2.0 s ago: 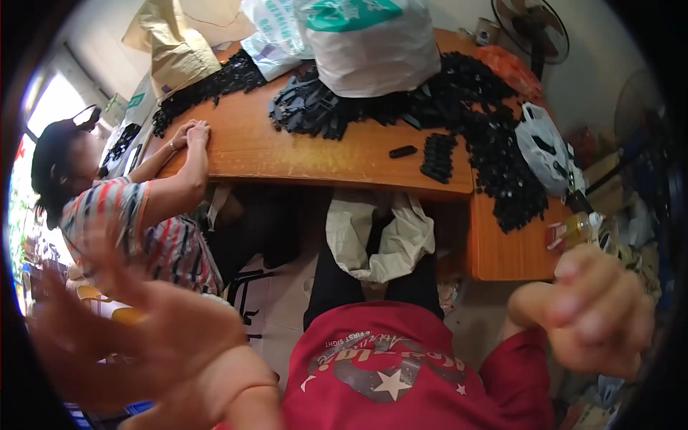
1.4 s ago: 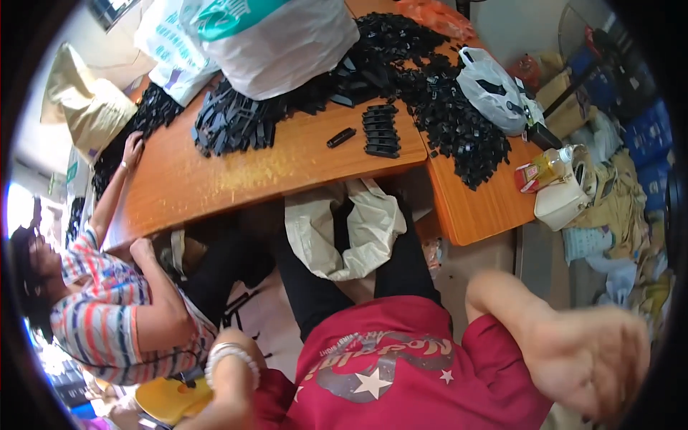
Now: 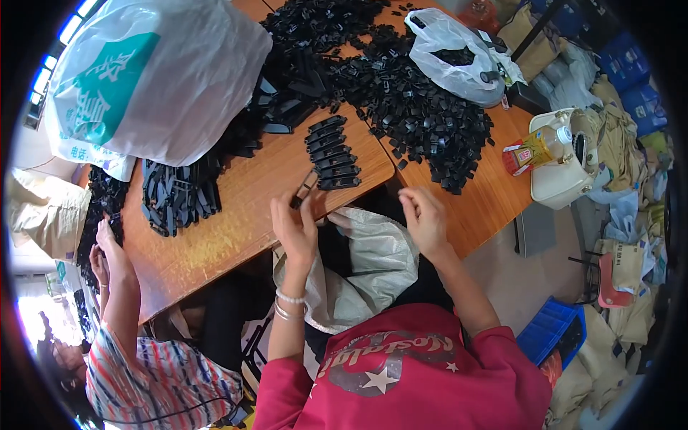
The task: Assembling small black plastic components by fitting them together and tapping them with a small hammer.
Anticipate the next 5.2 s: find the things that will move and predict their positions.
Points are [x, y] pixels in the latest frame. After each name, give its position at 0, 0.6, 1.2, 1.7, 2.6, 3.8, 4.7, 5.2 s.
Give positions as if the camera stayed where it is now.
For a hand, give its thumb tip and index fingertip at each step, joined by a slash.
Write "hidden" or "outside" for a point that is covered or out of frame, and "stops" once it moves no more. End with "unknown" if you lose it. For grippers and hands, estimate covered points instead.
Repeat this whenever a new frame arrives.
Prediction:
long black plastic shell: [304, 188] [279, 199] [282, 199] [353, 247] [342, 177] [334, 168] [328, 149] [329, 138]
left hand: [303, 199]/[294, 190] [287, 209]/[260, 196] [284, 212]/[265, 205] [366, 254]/[347, 239] [343, 207]/[337, 191] [347, 208]/[339, 194] [363, 203]/[337, 172] [368, 202]/[338, 164]
right hand: [402, 198]/[403, 195] [405, 168]/[406, 161] [408, 169]/[407, 160] [360, 246]/[350, 228] [405, 134]/[383, 181] [399, 131]/[373, 177] [382, 112]/[363, 154] [383, 99]/[366, 137]

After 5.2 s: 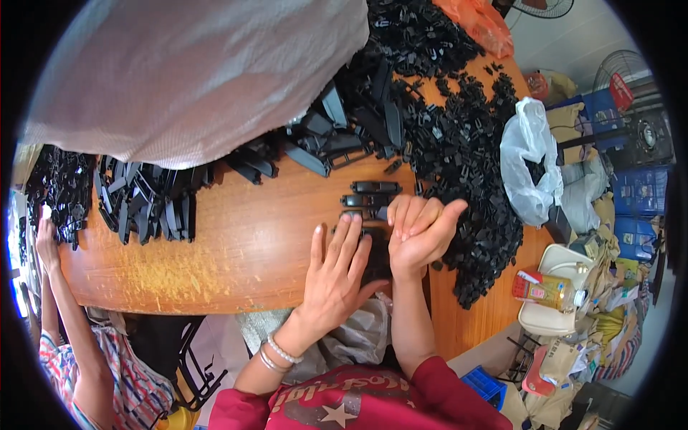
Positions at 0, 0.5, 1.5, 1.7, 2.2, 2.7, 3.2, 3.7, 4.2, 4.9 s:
long black plastic shell: [382, 214] [387, 204] [399, 194] [390, 185] [392, 187] [383, 183] [437, 286] [379, 324] [357, 344] [333, 346]
left hand: [379, 285]/[368, 235] [386, 291]/[371, 223] [396, 277]/[374, 203] [400, 273]/[377, 198] [402, 275]/[375, 201] [403, 276]/[379, 201] [401, 278]/[385, 201] [385, 263]/[374, 216] [337, 349]/[323, 323] [328, 341]/[345, 331]
right hand: [472, 205]/[424, 234] [482, 203]/[431, 232] [484, 159]/[442, 194] [464, 143]/[426, 183] [473, 156]/[430, 190] [456, 139]/[424, 183] [503, 242]/[466, 284] [356, 293]/[368, 264] [363, 303]/[350, 289] [432, 243]/[436, 237]

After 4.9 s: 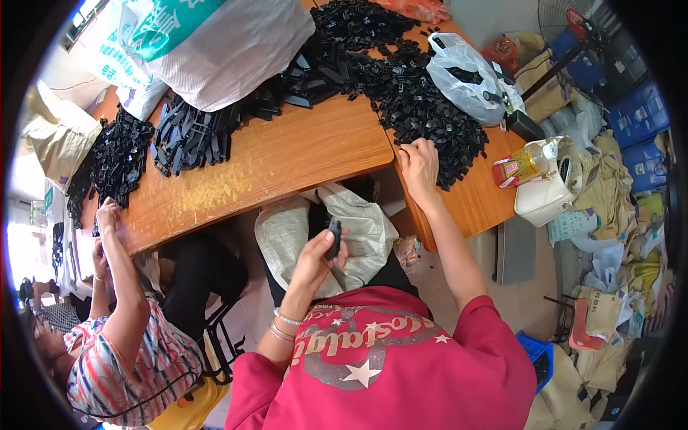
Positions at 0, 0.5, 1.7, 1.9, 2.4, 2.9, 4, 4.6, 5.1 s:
long black plastic shell: [333, 239] [335, 222] [313, 199] [343, 139] [352, 122] [342, 122] stops
left hand: [328, 232]/[345, 231] [321, 216]/[345, 204] [292, 188]/[316, 193] [267, 197]/[268, 191] [260, 199]/[256, 201] [304, 311]/[300, 319] [265, 316]/[260, 320] [247, 300]/[248, 307] [242, 177]/[244, 174]
right hand: [402, 151]/[403, 146] [361, 203]/[355, 191] [332, 184]/[322, 173] [361, 140]/[362, 130] [370, 122]/[375, 115] [403, 199]/[401, 193] [403, 343]/[406, 339] [408, 319]/[410, 319] [405, 171]/[408, 171]

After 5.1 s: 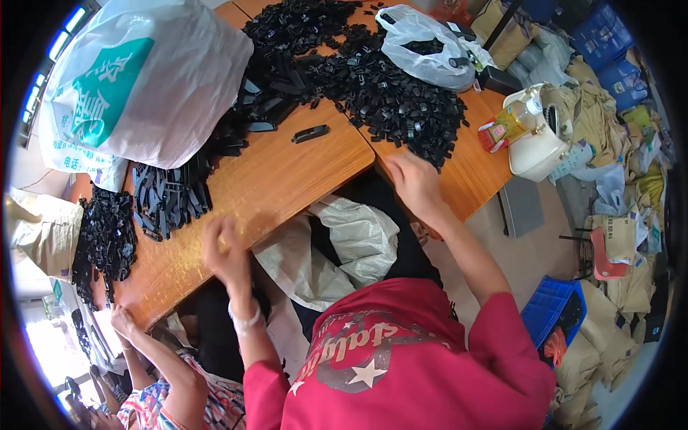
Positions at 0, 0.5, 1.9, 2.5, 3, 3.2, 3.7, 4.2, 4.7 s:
long black plastic shell: [260, 127] [260, 127] [266, 178] [300, 213] [307, 221] [301, 224] [298, 216] [299, 153] [299, 153]
pile of long black plastic shells: [170, 199] [170, 199] [170, 199] [170, 199] [170, 199] [170, 199] [170, 199] [182, 196] [195, 188]
left hand: [230, 224]/[231, 220] [307, 143]/[304, 130] [272, 182]/[262, 176] [285, 203]/[309, 190] [296, 217]/[314, 199] [298, 221]/[308, 203] [276, 218]/[297, 228] [142, 193]/[137, 185] [171, 180]/[159, 175]
right hand: [390, 166]/[393, 165] [377, 144]/[378, 138] [389, 147]/[389, 142] [334, 186]/[324, 171] [317, 206]/[307, 195] [318, 217]/[303, 202] [321, 204]/[307, 195] [292, 187]/[278, 175] [214, 266]/[184, 242]

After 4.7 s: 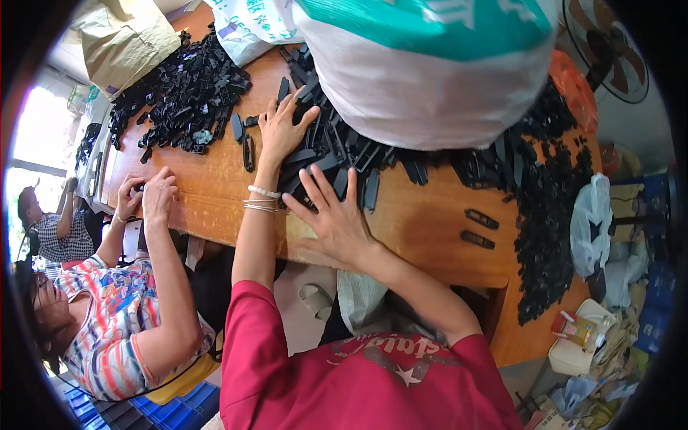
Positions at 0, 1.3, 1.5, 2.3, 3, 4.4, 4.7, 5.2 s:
long black plastic shell: hidden hidden hidden hidden [271, 226] [489, 294] [493, 297] [507, 305]
pile of long black plastic shells: [333, 145] [351, 157] [350, 161] [350, 178] stops
left hand: [314, 112]/[300, 91] [259, 130]/[244, 114] [261, 130]/[255, 114] [291, 127]/[295, 118] [272, 209]/[266, 218] [438, 269]/[444, 270] [445, 271]/[453, 269] [454, 289]/[452, 268]

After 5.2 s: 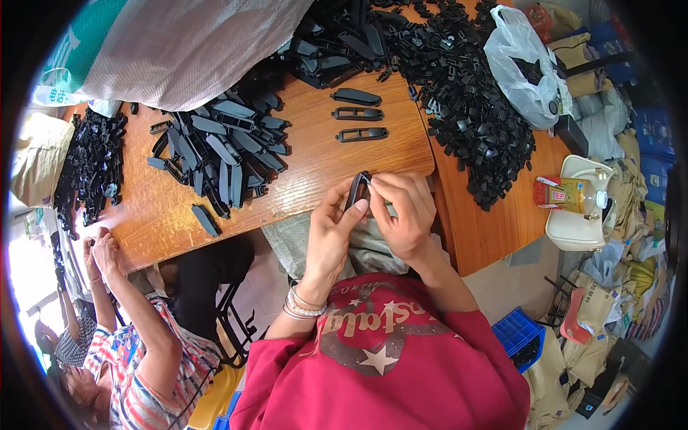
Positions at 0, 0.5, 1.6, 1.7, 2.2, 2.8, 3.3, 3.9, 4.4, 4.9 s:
long black plastic shell: [358, 196] [354, 200] [374, 162] [375, 146] [372, 137] stops
long black plastic shell: [356, 97] [356, 97] [356, 97] [364, 99] [340, 79] [344, 164] [358, 157] [351, 177] [350, 186] [331, 206]
left hand: [362, 201]/[355, 179] [354, 201]/[350, 175] [346, 133]/[346, 122] [345, 110]/[351, 93] [328, 98]/[328, 86] [346, 178]/[357, 161] [367, 161]/[370, 163] [339, 166]/[361, 165] [343, 182]/[363, 180] [319, 188]/[340, 213]
right hand: [374, 189]/[378, 182] [372, 192]/[375, 188] [381, 174]/[386, 161] [381, 165]/[388, 152] [437, 136]/[438, 132] [432, 125]/[430, 118] [427, 121]/[426, 115] [402, 151]/[402, 141] [365, 178]/[369, 169] [348, 202]/[340, 183]

